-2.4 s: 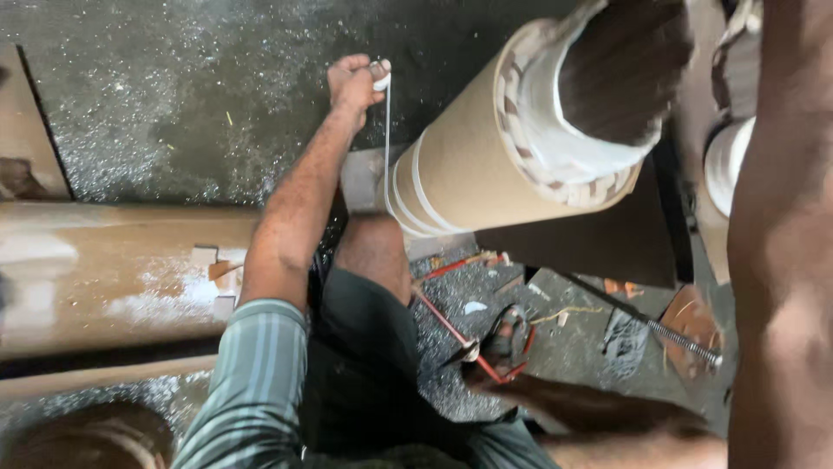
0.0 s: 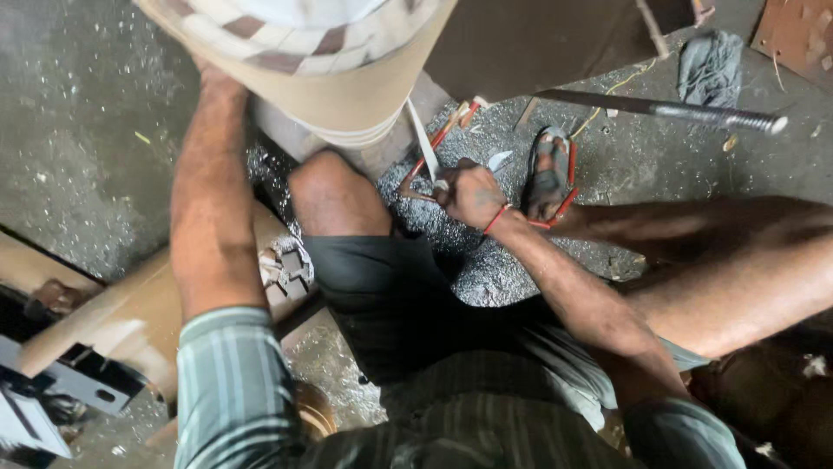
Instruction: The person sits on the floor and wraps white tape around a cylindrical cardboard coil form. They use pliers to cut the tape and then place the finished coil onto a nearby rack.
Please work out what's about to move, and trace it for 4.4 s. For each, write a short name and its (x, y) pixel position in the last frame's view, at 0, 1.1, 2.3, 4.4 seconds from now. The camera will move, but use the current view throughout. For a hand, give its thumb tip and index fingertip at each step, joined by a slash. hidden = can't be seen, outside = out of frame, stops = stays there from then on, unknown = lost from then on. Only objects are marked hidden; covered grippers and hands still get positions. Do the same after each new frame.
small white tape roll: (441, 186) (458, 260) (478, 302) outside
left hand: (258, 1)/(250, 12) (455, 209)/(461, 219) (383, 121)/(262, 108) outside
right hand: (446, 194)/(441, 185) (450, 262)/(440, 259) (464, 308)/(464, 300) outside

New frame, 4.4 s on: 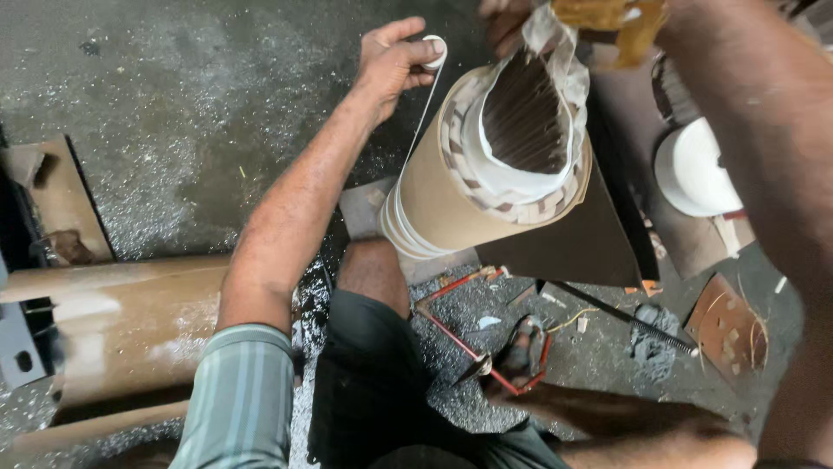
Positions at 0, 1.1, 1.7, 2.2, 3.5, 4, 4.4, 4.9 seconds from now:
small white tape roll: (433, 52) hidden (498, 326) (515, 350) (408, 288) (384, 269) (320, 169) (436, 30)
left hand: (431, 44)/(419, 24) (413, 115)/(410, 104) (407, 112)/(400, 95) (359, 79)/(359, 72) (404, 265)/(419, 257) (389, 266)/(407, 245) (322, 155)/(327, 147) (436, 16)/outside
right hand: (503, 40)/(478, 7) (587, 77)/(591, 60) (494, 326)/(499, 306) (512, 336)/(501, 336) (390, 291)/(402, 277) (373, 310)/(396, 263) (678, 133)/(690, 121) (453, 39)/(434, 18)

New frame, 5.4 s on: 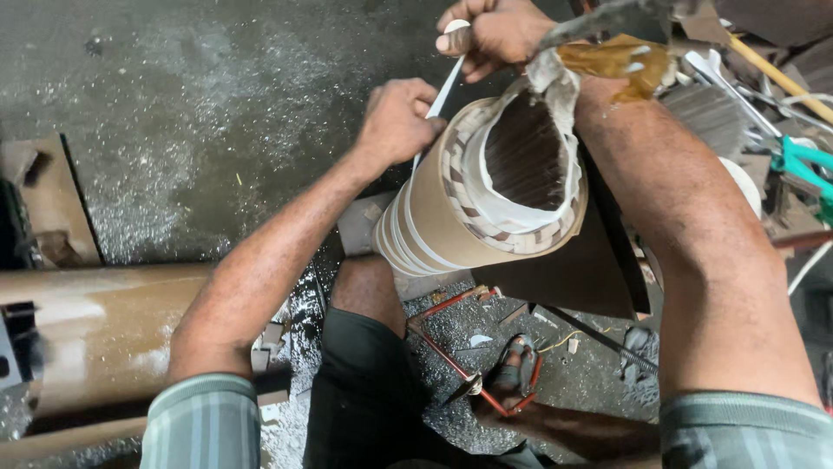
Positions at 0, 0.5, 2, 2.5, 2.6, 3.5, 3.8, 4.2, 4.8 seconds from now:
small white tape roll: (456, 33) (577, 94) (558, 355) (547, 353) (530, 364) (479, 353) (428, 305) (398, 288) (406, 63)
left hand: (441, 122)/(431, 95) (427, 110)/(412, 107) unknown
right hand: (444, 43)/(448, 32) (565, 114)/(572, 84) (540, 341)/(537, 344) (522, 346)/(525, 349) (511, 358)/(515, 362) (452, 341)/(459, 345) (404, 305)/(421, 291) (390, 337)/(419, 280) (564, 22)/(550, 2)

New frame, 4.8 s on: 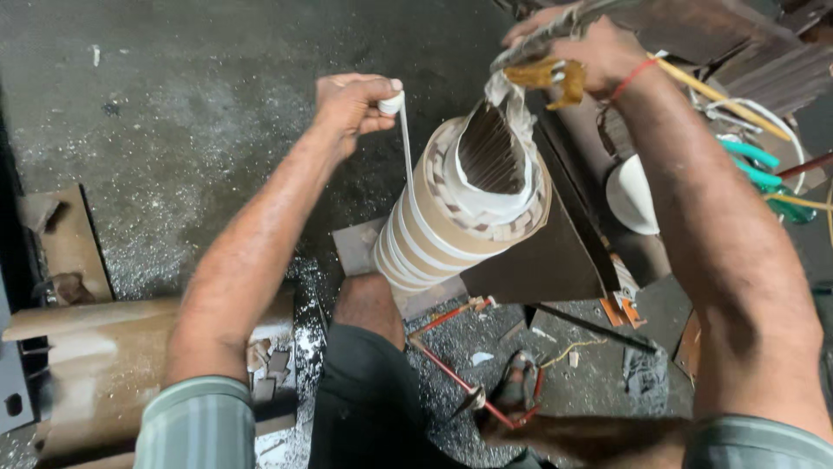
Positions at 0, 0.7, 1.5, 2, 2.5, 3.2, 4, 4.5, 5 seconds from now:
small white tape roll: (391, 102) (419, 67) (579, 249) (508, 307) (527, 319) (487, 281) (450, 280) (320, 323) (341, 313)
left hand: (394, 87)/(392, 87) (410, 120)/(397, 93) (410, 112)/(404, 99) (338, 148)/(344, 126) (338, 229)/(367, 190) (414, 270)/(435, 264) (463, 258)/(469, 280) (326, 293)/(328, 328) (322, 292)/(349, 307)
right hand: (517, 60)/(505, 46) (418, 67)/(414, 65) (572, 274)/(580, 253) (522, 301)/(513, 288) (537, 310)/(522, 298) (489, 279)/(485, 267) (479, 334)/(490, 295) (448, 317)/(458, 290) (335, 338)/(359, 304)

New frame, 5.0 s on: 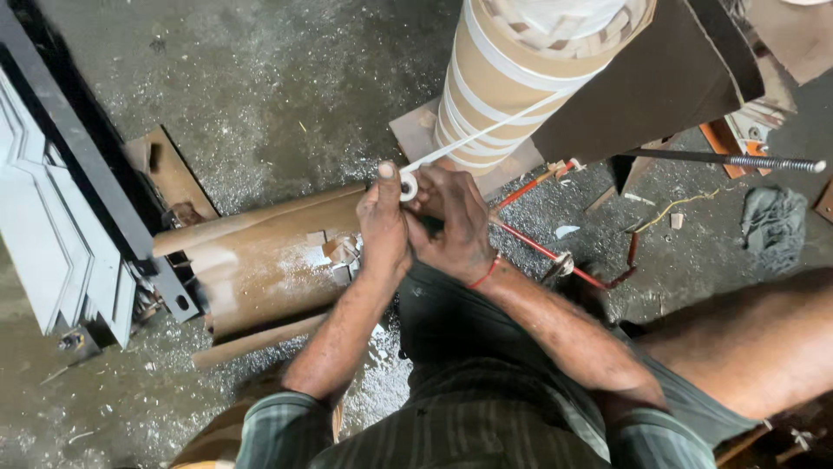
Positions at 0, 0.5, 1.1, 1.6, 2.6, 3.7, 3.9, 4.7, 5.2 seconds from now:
small white tape roll: (406, 188) (430, 204) (434, 198) (453, 191) (489, 180) hidden hidden hidden hidden
left hand: (383, 170)/(415, 184) (413, 206)/(414, 216) (415, 192)/(431, 195) (416, 197)/(434, 190) (480, 175)/(483, 144) (526, 118)/(513, 127) (521, 124)/(513, 123) (551, 121)/(549, 109) (542, 119)/(528, 119)
right hand: (404, 212)/(421, 169) (433, 216)/(455, 138) (453, 205)/(472, 129) (470, 205)/(502, 143) (512, 189)/(537, 123) (713, 186)/(735, 149) (726, 59)/(716, 28) (644, 53)/(638, 39) (636, 74)/(639, 68)

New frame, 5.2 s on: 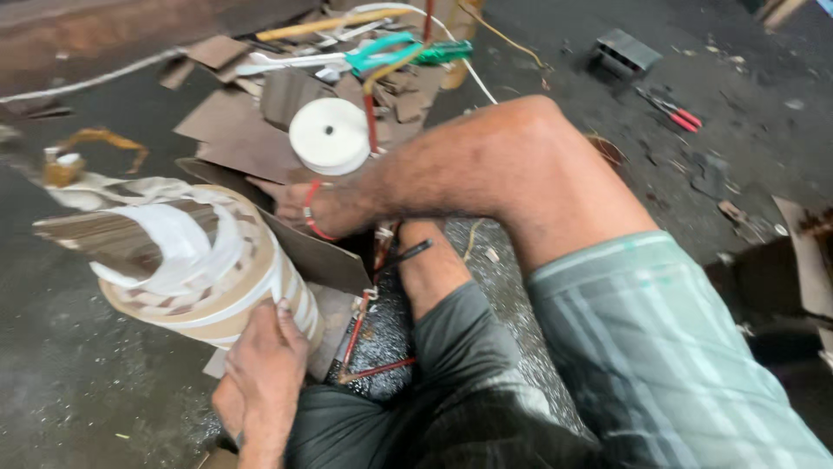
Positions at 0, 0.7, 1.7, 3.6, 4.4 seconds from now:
teal-handled pliers: (379, 55) (379, 55) (379, 55) hidden (347, 296)
left hand: (284, 309)/(277, 314) (282, 319)/(271, 310) (290, 304)/(285, 304) (285, 324)/(277, 334) (292, 332)/(306, 340)
right hand: (334, 233)/(337, 225) (334, 236)/(336, 232) (299, 188)/(282, 175) unknown

